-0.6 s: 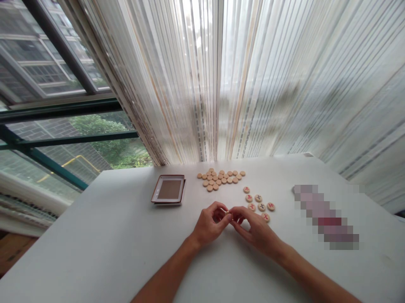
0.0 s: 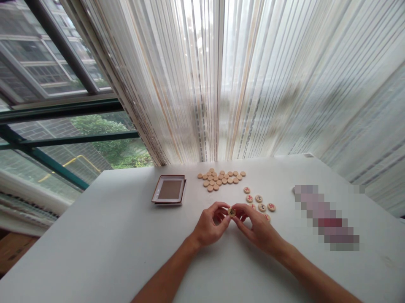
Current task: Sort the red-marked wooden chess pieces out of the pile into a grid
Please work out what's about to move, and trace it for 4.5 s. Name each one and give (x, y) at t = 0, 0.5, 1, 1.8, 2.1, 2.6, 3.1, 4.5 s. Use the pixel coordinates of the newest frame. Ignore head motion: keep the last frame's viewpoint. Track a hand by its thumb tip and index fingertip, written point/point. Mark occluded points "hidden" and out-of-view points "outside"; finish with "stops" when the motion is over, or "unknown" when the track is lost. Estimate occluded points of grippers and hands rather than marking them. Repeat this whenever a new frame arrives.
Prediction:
dark-marked round wooden chess piece: (232, 212) (233, 215) (233, 217) (232, 213) (241, 208) stops
left hand: (232, 218)/(231, 208) (235, 223)/(234, 213) (235, 224)/(234, 214) (232, 217)/(232, 209) (243, 214)/(242, 207) (246, 211)/(246, 205) (252, 224)/(252, 212) (262, 233)/(262, 229)
right hand: (236, 219)/(232, 212) (236, 218)/(236, 218) (238, 215)/(235, 217) (270, 181)/(268, 183) stops

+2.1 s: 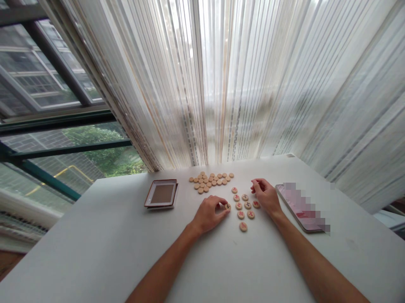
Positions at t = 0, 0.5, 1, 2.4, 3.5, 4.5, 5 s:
red-marked round wooden chess piece: (201, 190) (201, 190) (201, 190) (201, 190) (201, 191) (218, 216) (220, 215)
left hand: (229, 212)/(228, 205) (232, 209)/(232, 203) (237, 220)/(237, 209) (246, 228)/(246, 225) (204, 191)/(203, 186) (219, 220)/(220, 213) (218, 213)/(219, 211)
right hand: (253, 180)/(252, 182) (253, 180)/(251, 183) (253, 180)/(252, 183) (252, 181)/(251, 183) (249, 183)/(248, 184) (225, 220)/(218, 217) (224, 215)/(218, 212)

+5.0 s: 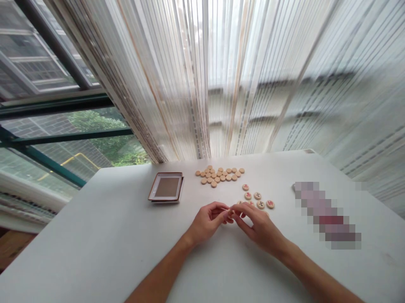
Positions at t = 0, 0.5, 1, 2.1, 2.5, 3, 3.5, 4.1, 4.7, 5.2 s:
left hand: (230, 214)/(230, 210) (229, 216)/(227, 211) (230, 219)/(225, 216) (227, 214)/(227, 206) (229, 213)/(229, 205) (232, 218)/(232, 209) (231, 217)/(230, 208) stops
right hand: (236, 216)/(230, 212) (235, 219)/(230, 212) (229, 223)/(228, 220) (235, 215)/(228, 207) (234, 214)/(230, 208) (235, 213)/(233, 212) (235, 214)/(231, 211) (233, 220)/(227, 214) (233, 218)/(229, 212) (235, 216)/(230, 210)

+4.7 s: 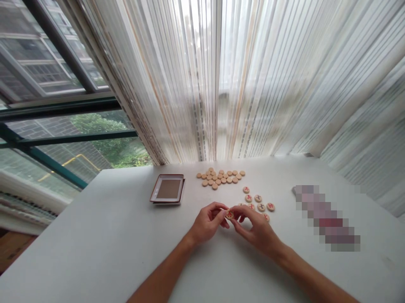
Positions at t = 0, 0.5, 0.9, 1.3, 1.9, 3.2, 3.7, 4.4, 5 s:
left hand: (227, 211)/(229, 211) (230, 218)/(229, 210) (233, 221)/(231, 211) (234, 222)/(231, 212) (236, 227)/(234, 217) (232, 220)/(227, 215) (229, 216)/(229, 211) (234, 221)/(232, 211) (235, 226)/(235, 215)
right hand: (234, 220)/(230, 214) (236, 218)/(231, 212) (238, 216)/(232, 214) (238, 217)/(233, 215) (234, 216)/(236, 220) (233, 224)/(229, 220) (234, 220)/(230, 216) (236, 218)/(232, 215) (233, 217)/(237, 220)

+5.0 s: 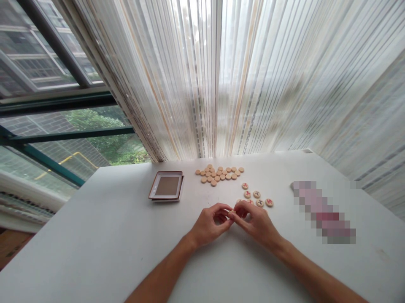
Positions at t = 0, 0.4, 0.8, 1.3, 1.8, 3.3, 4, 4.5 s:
red-marked round wooden chess piece: (230, 215) (231, 214) (229, 209) (225, 203) (237, 191) (239, 195) stops
left hand: (234, 222)/(234, 212) (234, 220)/(232, 210) (231, 216)/(228, 207) (227, 208)/(226, 201) (240, 193)/(240, 189) (238, 196)/(241, 194) (237, 194)/(240, 191) (223, 178)/(224, 176)
right hand: (232, 213)/(236, 217) (235, 213)/(232, 215) (270, 180)/(268, 178) stops

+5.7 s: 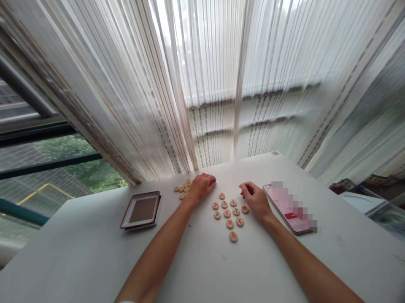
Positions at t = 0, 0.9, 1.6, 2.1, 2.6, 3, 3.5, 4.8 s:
dark-marked round wooden chess piece: hidden (204, 213) (208, 230) (208, 228) (208, 225) (208, 225) (209, 225) (211, 227)
left hand: (216, 183)/(216, 183) (198, 213)/(203, 211) (206, 226)/(209, 224) (207, 232)/(206, 224) (208, 232)/(206, 224) (206, 231)/(206, 223) (207, 230)/(207, 221) (212, 234)/(211, 224)
right hand: (241, 184)/(240, 188) (218, 219)/(212, 212) (211, 235)/(206, 226) (213, 234)/(208, 227) (214, 232)/(207, 222) (215, 230)/(205, 221) (217, 229)/(206, 220) (216, 230)/(213, 227)

